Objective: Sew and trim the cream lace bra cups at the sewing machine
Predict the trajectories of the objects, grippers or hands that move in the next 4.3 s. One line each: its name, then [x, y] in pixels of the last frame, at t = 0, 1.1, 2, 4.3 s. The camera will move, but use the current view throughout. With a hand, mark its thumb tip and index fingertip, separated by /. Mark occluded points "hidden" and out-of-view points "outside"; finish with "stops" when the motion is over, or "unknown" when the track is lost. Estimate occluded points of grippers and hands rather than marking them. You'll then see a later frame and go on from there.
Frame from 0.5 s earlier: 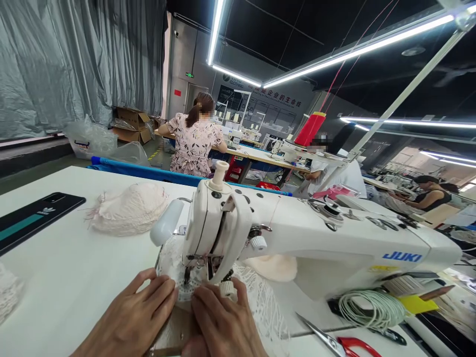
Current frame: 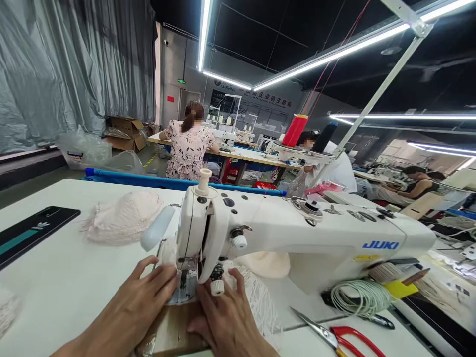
cream lace and mesh bra cup: [168, 270] outside outside [165, 284]
left hand: [165, 285]/[181, 287] outside [147, 309]/[160, 300] unknown
right hand: [183, 316]/[193, 283] outside outside outside/[180, 307]

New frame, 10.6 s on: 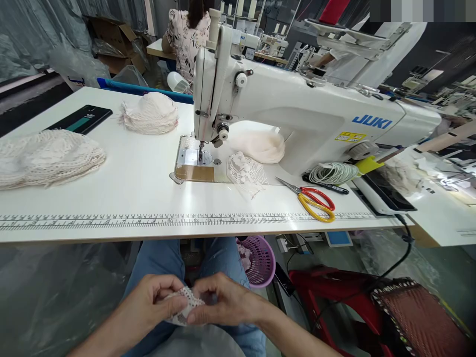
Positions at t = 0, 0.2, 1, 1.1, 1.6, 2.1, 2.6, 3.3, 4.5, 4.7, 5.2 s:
cream lace and mesh bra cup: [184, 304] [187, 306] [187, 297] [187, 297] [185, 297] [187, 299] [180, 298] [174, 291] [180, 296] [184, 301] [187, 302]
left hand: [192, 296]/[186, 308] [191, 296]/[186, 308] [186, 293]/[186, 305] [185, 293]/[187, 301] [185, 289]/[186, 304] [186, 285]/[180, 303] [186, 278]/[165, 295] [174, 260]/[154, 281] [181, 281]/[173, 290] [179, 290]/[177, 297] [187, 291]/[183, 302]
right hand: [186, 327]/[202, 314] [185, 324]/[201, 310] [189, 306]/[203, 301] [188, 308]/[202, 302] [186, 308]/[198, 305] [190, 322]/[199, 312] [188, 327]/[196, 312] [199, 330]/[197, 313] [183, 308]/[196, 308] [189, 318]/[199, 314] [178, 312]/[193, 305]

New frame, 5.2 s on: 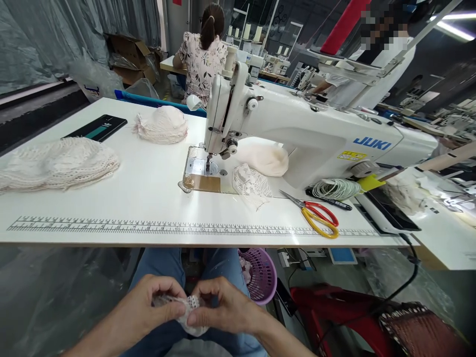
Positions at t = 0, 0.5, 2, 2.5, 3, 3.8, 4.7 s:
cream lace and mesh bra cup: [191, 313] [186, 298] [201, 169] [201, 159] [200, 162] [196, 161] [199, 159]
left hand: [191, 301]/[186, 313] [185, 289]/[179, 300] unknown
right hand: [184, 322]/[197, 316] [184, 296]/[192, 301] [213, 173]/[211, 178] [217, 170]/[212, 173] [217, 174]/[211, 176] [215, 175]/[209, 176] [217, 173]/[214, 179]

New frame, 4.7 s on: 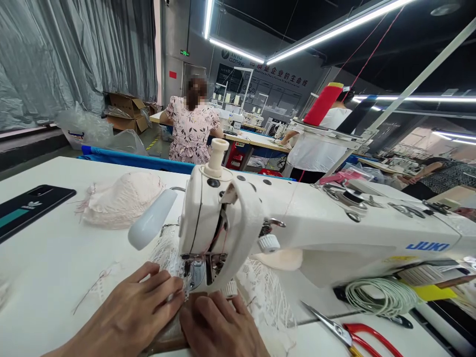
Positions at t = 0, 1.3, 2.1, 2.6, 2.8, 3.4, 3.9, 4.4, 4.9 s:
cream lace trim piece: hidden [242, 301] [209, 310] [191, 293] [190, 293] [190, 286] stops
left hand: [176, 290]/[183, 297] [171, 305]/[191, 305] [175, 296]/[187, 305] [180, 298]/[191, 298] [181, 301]/[191, 301] [184, 293]/[185, 302] [185, 296]/[185, 301] [187, 302]/[188, 301] [187, 301]/[188, 298]
right hand: [196, 304]/[190, 314] [238, 299]/[245, 307] [207, 303]/[203, 307] [193, 315]/[190, 316] [195, 312]/[189, 305] [196, 312]/[192, 298] [194, 314]/[193, 297] [189, 321]/[193, 307] [191, 318]/[191, 303]

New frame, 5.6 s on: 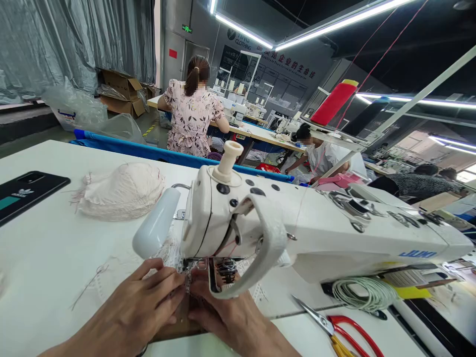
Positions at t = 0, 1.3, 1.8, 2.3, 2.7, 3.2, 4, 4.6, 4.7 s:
cream lace and mesh bra cup: [170, 261] [166, 262] [169, 263] [170, 259] [170, 251] [169, 263] hidden hidden hidden
left hand: [184, 296]/[187, 292] [179, 299]/[180, 306] [182, 296]/[180, 306] [182, 287]/[180, 299] [177, 271]/[185, 271] [169, 246]/[175, 245] unknown
right hand: [190, 310]/[189, 291] [183, 349]/[180, 303] [185, 330]/[182, 304] [181, 335]/[183, 297] [184, 309]/[183, 277] [228, 281]/[227, 272] unknown

